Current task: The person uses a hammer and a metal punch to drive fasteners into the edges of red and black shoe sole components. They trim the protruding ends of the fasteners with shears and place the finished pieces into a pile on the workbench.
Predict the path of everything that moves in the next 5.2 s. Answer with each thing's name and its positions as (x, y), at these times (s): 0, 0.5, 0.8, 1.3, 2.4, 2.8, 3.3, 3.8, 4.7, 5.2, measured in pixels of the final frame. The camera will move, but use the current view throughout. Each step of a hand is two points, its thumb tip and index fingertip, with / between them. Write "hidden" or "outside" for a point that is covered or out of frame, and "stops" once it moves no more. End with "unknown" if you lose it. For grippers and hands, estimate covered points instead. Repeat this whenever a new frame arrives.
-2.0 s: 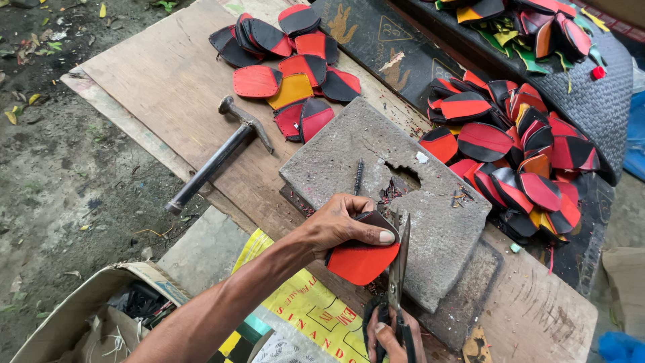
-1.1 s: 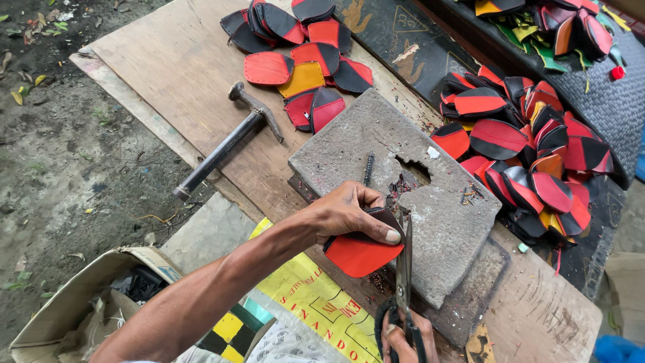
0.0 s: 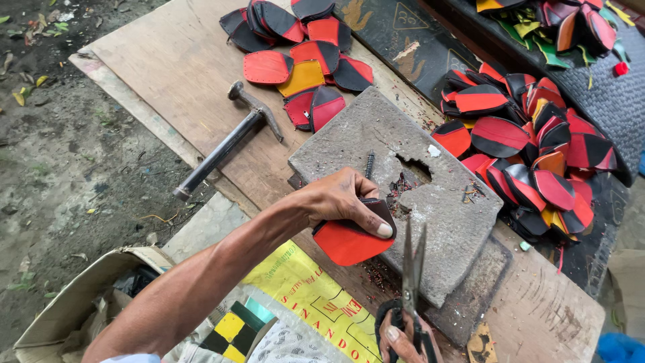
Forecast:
red and black leather piece: (354, 237) (357, 240) (357, 240) (358, 241) (358, 238) (329, 214) (323, 193) (322, 185) (340, 173) (348, 193)
black-handled shears: (409, 299) (402, 294) (401, 294) (401, 294) (403, 295) (508, 285) (488, 286) stops
thin metal punch: (369, 166) (369, 166) (369, 166) (369, 166) (369, 166) (369, 166) (369, 166) (369, 166) (483, 149) (483, 160)
left hand: (384, 234)/(367, 220) (388, 238)/(364, 220) (388, 239)/(368, 223) (388, 237)/(365, 220) (388, 238)/(365, 219) (356, 201)/(346, 198) (343, 175)/(335, 174) (341, 172)/(326, 168) (340, 161)/(337, 150) (358, 182)/(351, 172)
right hand: (391, 330)/(389, 332) (389, 317)/(387, 328) (390, 313)/(394, 332) (392, 312)/(395, 331) (386, 326)/(389, 317) (489, 304)/(521, 310) (502, 308)/(508, 296) (367, 178)/(385, 159) (474, 145)/(471, 148) (470, 161)/(466, 160)

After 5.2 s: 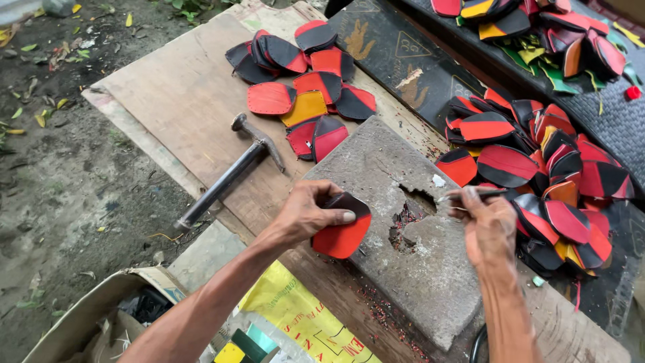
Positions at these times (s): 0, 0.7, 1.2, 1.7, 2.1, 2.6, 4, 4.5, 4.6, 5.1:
red and black leather piece: (343, 228) (332, 237) (346, 223) (336, 229) (334, 230) (330, 227) (315, 245) stops
metal hammer: (234, 171) (234, 171) (234, 171) (234, 171) (234, 171) (234, 171) (230, 162) (238, 161) (249, 166) (317, 183)
thin metal punch: (481, 193) (391, 207) (405, 204) (391, 202) (392, 210) (372, 221) (344, 223) (342, 224) (339, 224) (332, 221)
left hand: (352, 217)/(346, 205) (331, 230)/(327, 194) (311, 189)/(310, 182) (322, 230)/(342, 203) (323, 219)/(343, 201) (322, 214)/(342, 201) (237, 167)/(222, 160) (251, 170)/(234, 179) (263, 179)/(245, 186) (321, 220)/(298, 208)
right hand: (468, 190)/(465, 189) (368, 212)/(376, 209) (379, 210)/(384, 207) (369, 210)/(375, 205) (394, 194)/(378, 203) (362, 219)/(365, 212) (341, 216)/(341, 222) (338, 215)/(339, 220) (335, 215)/(336, 220) (329, 213)/(335, 215)

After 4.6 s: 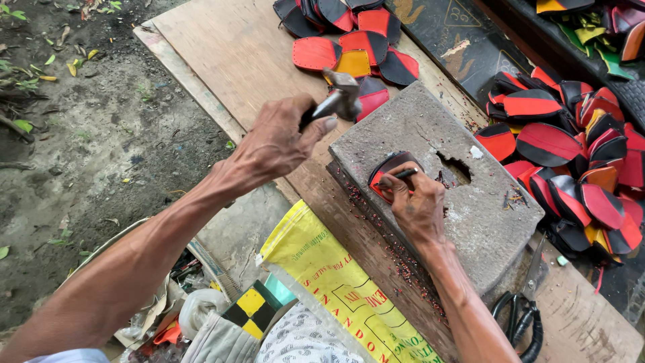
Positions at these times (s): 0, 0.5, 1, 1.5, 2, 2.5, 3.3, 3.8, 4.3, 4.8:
metal hammer: (314, 113) (399, 127) (457, 61) (377, 142) (389, 132) (378, 152) (456, 83) (388, 155) (411, 140) (499, 55)
thin metal punch: (400, 175) (393, 172) (394, 168) (408, 172) (402, 172) (396, 178) (404, 180) (413, 182) (410, 184) (407, 175)
left hand: (333, 122)/(312, 129) (412, 145)/(385, 137) (437, 98)/(418, 93) (386, 154)/(362, 145) (397, 144)/(370, 142) (373, 159)/(357, 159) (442, 116)/(417, 113) (390, 171)/(363, 164) (409, 158)/(383, 148) (481, 105)/(452, 108)
right hand: (388, 174)/(388, 179) (382, 171)/(387, 174) (385, 168)/(387, 169) (395, 172)/(395, 174) (389, 174)/(392, 178) (384, 181)/(388, 178) (391, 179)/(396, 185) (402, 178)/(403, 175) (399, 184)/(400, 188) (402, 182)/(402, 185)

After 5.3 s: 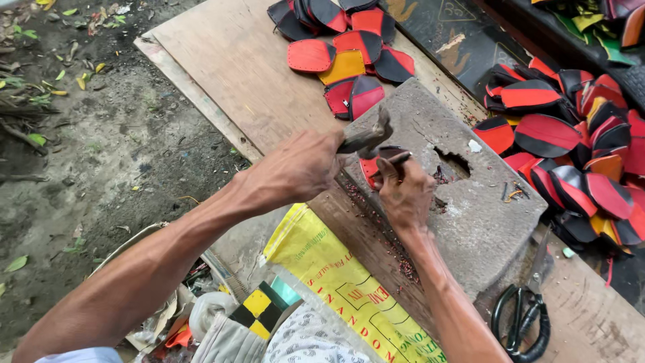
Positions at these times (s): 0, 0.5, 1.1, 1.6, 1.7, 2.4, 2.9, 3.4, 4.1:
metal hammer: (346, 144) (329, 149) (380, 135) (392, 93) (357, 142) (344, 125) (364, 118) (412, 61) (311, 145)
thin metal punch: (395, 160) (394, 172) (387, 168) (384, 166) (386, 166) (398, 167) (396, 167) (391, 165) (421, 165)
left hand: (341, 157)/(338, 152) (330, 159)/(318, 156) (381, 151)/(355, 149) (399, 122)/(386, 115) (356, 155)/(342, 149) (350, 137)/(330, 136) (368, 135)/(345, 134) (405, 119)/(383, 115) (323, 148)/(316, 141)
right hand: (382, 162)/(386, 161) (385, 169)/(384, 173) (375, 168)/(379, 169) (376, 169)/(377, 168) (376, 172)/(377, 169) (390, 166)/(389, 171) (385, 166)/(385, 170) (382, 166)/(385, 168) (416, 159)/(410, 164)

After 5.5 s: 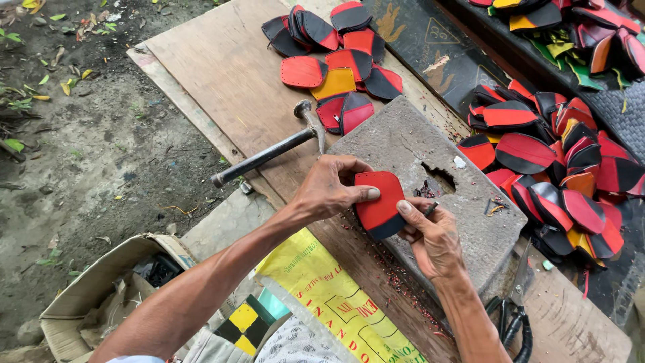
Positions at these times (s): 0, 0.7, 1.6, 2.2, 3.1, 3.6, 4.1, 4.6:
red and black leather piece: (380, 205) (408, 174) (376, 187) (371, 178) (358, 191) stops
metal hammer: (279, 149) (279, 149) (279, 149) (279, 149) (274, 150) (350, 121) (364, 152) (372, 150)
thin metal punch: (427, 211) (438, 207) (435, 190) (398, 191) (385, 183) (378, 179) stops
left hand: (377, 194)/(375, 175) (376, 177)/(368, 182) (356, 182)/(361, 173) (353, 190)/(354, 177) (288, 148)/(281, 146) (361, 136)/(341, 138) (376, 161)/(357, 165) (374, 148)/(363, 156)
right hand: (405, 207)/(404, 207) (421, 193)/(424, 187) (420, 191)/(412, 184) (390, 188)/(386, 187) (376, 181)/(374, 186) (367, 179)/(371, 186) stops

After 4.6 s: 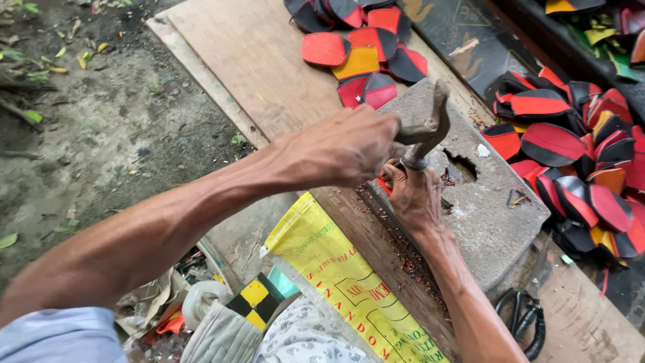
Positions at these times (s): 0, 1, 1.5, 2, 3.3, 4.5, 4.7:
red and black leather piece: (385, 182) (385, 182) (385, 182) (385, 182) (404, 176) (393, 185) (392, 185)
metal hammer: (398, 134) (440, 45) (385, 132) (406, 126) (336, 163) (475, 86) (402, 155)
thin metal punch: (397, 166) (408, 169) (413, 170) (409, 174) (423, 183) (414, 181) hidden
left hand: (397, 134)/(384, 142) (449, 78)/(443, 50) (395, 149)/(362, 147) (411, 142)/(386, 140) (340, 168)/(346, 159) (455, 138)/(441, 113) (391, 173)/(379, 166)
right hand: (388, 167)/(388, 171) (393, 171)/(395, 177) (399, 173)/(400, 165) (395, 175)/(397, 178) (411, 183)/(407, 187) (402, 183)/(403, 184) (398, 187)/(400, 182)

